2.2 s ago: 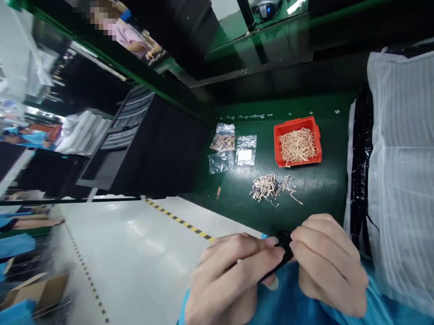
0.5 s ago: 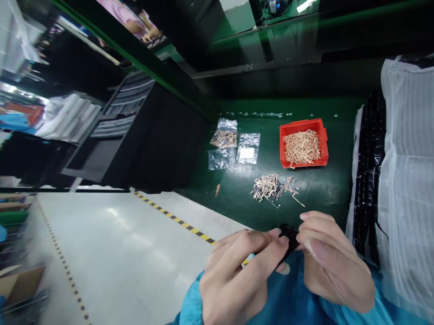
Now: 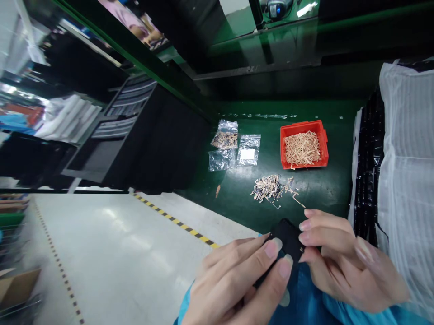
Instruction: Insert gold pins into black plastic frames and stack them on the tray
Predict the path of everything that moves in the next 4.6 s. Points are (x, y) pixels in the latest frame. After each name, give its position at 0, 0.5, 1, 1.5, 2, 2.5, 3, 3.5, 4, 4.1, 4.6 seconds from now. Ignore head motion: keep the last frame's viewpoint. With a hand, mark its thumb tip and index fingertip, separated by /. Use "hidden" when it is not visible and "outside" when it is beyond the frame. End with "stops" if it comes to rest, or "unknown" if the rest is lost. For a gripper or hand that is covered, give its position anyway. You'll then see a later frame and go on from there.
black plastic frame: (285, 244) (298, 240) (284, 103) (273, 99) stops
left hand: (279, 278)/(286, 245) (280, 259)/(295, 261) (282, 91)/(276, 85) (275, 202)/(276, 199) (295, 197)/(300, 197) (280, 204)/(291, 196) (276, 202)/(288, 197) (276, 206)/(285, 195) (212, 172)/(231, 155) (216, 183)/(225, 149) (279, 184)/(278, 146)

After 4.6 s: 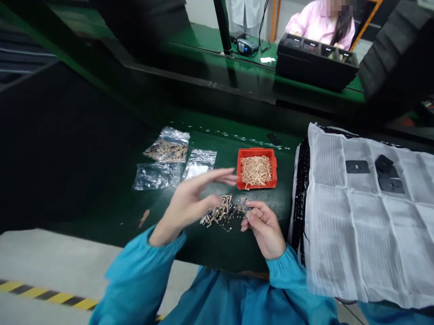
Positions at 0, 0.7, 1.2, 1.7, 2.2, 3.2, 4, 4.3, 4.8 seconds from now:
black plastic frame: (357, 166) (289, 188) (220, 209) (216, 230) (212, 234) (212, 244) (229, 250) (224, 257) (234, 264)
small gold pin: (247, 212) (252, 211) (256, 210) (228, 223) (225, 226) (217, 239) hidden hidden hidden
left hand: (234, 208)/(237, 170) (381, 168)/(389, 168) (219, 206)/(226, 210) (212, 228)/(217, 216) (212, 232)/(218, 219) (204, 239)/(213, 242) (212, 250)/(224, 246) (209, 249)/(225, 245) (215, 291)/(230, 272)
right hand: (246, 213)/(242, 205) (246, 220)/(246, 209) (260, 213)/(263, 203) (228, 226)/(228, 213) (227, 229)/(226, 212) (227, 249)/(215, 232) (226, 246)/(240, 214) (240, 237)/(244, 232) (246, 246)/(240, 270)

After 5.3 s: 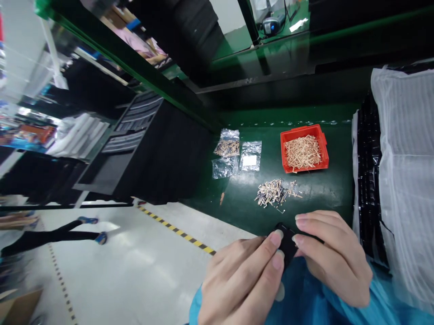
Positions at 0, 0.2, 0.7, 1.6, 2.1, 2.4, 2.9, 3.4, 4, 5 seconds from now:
black plastic frame: (285, 244) (287, 237) (300, 224) (295, 105) stops
small gold pin: hidden hidden hidden hidden hidden (303, 200) (297, 204) (294, 211) (290, 213) (284, 209)
left hand: (272, 265)/(278, 262) (276, 257)/(282, 259) (271, 246)/(291, 242) (274, 122)/(270, 116) (293, 196)/(298, 193) (299, 199)/(299, 201) (296, 203)/(297, 198) (294, 208)/(293, 209) (287, 210)/(292, 211) (282, 222)/(259, 182)
right hand: (302, 240)/(290, 243) (303, 246)/(288, 241) (302, 239)/(288, 241) (305, 211)/(300, 214) (305, 207)/(300, 208) (309, 203)/(307, 203) (303, 210)/(297, 196) (299, 217)/(290, 203) (296, 215)/(292, 192) (286, 205)/(275, 190)

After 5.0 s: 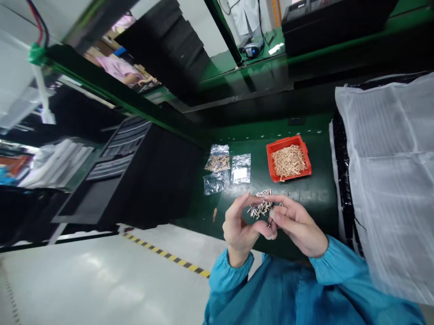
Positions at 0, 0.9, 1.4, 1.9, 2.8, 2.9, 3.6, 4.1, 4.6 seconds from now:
black plastic frame: hidden outside outside (372, 169) (246, 210) (246, 211) (247, 208) (239, 210) (248, 215)
small gold pin: (271, 218) hidden hidden hidden (262, 205) (262, 205) (267, 202) (263, 208) hidden
left hand: (269, 230)/(244, 194) outside outside (378, 155)/(354, 148) (247, 209)/(256, 197) (247, 210)/(256, 198) (249, 212)/(261, 204) (226, 205)/(240, 209) (237, 208)/(251, 214)
right hand: (270, 214)/(262, 200) (282, 212)/(278, 201) (403, 218)/(372, 199) (283, 214)/(281, 208) (268, 211)/(262, 199) (268, 210)/(262, 197) (268, 212)/(261, 195) (266, 216)/(265, 192) (265, 218)/(264, 196)

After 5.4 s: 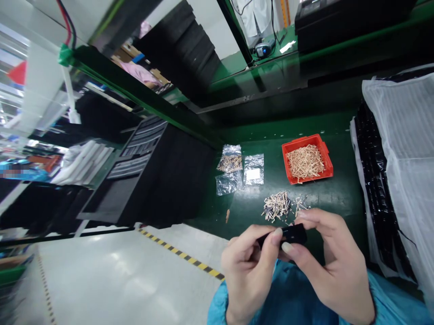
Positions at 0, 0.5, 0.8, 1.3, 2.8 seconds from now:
black plastic frame: (286, 237) (292, 246) (290, 244) (308, 246) (302, 257)
left hand: (278, 228)/(283, 237) (287, 234)/(294, 247) (286, 241)/(294, 238) (306, 258)/(308, 249) (290, 254)/(304, 261)
right hand: (290, 239)/(298, 216) (305, 231)/(304, 233) (307, 229)/(302, 234) (322, 233)/(318, 252) (317, 263)/(295, 272)

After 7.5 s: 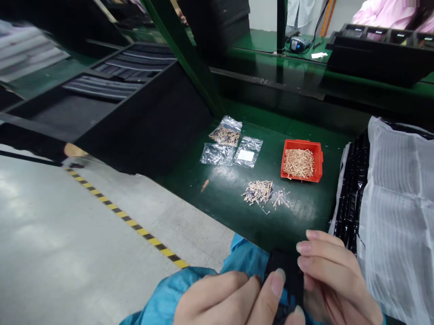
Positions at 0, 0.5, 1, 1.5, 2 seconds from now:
black plastic frame: hidden (289, 284) (291, 263) (285, 122) (284, 121)

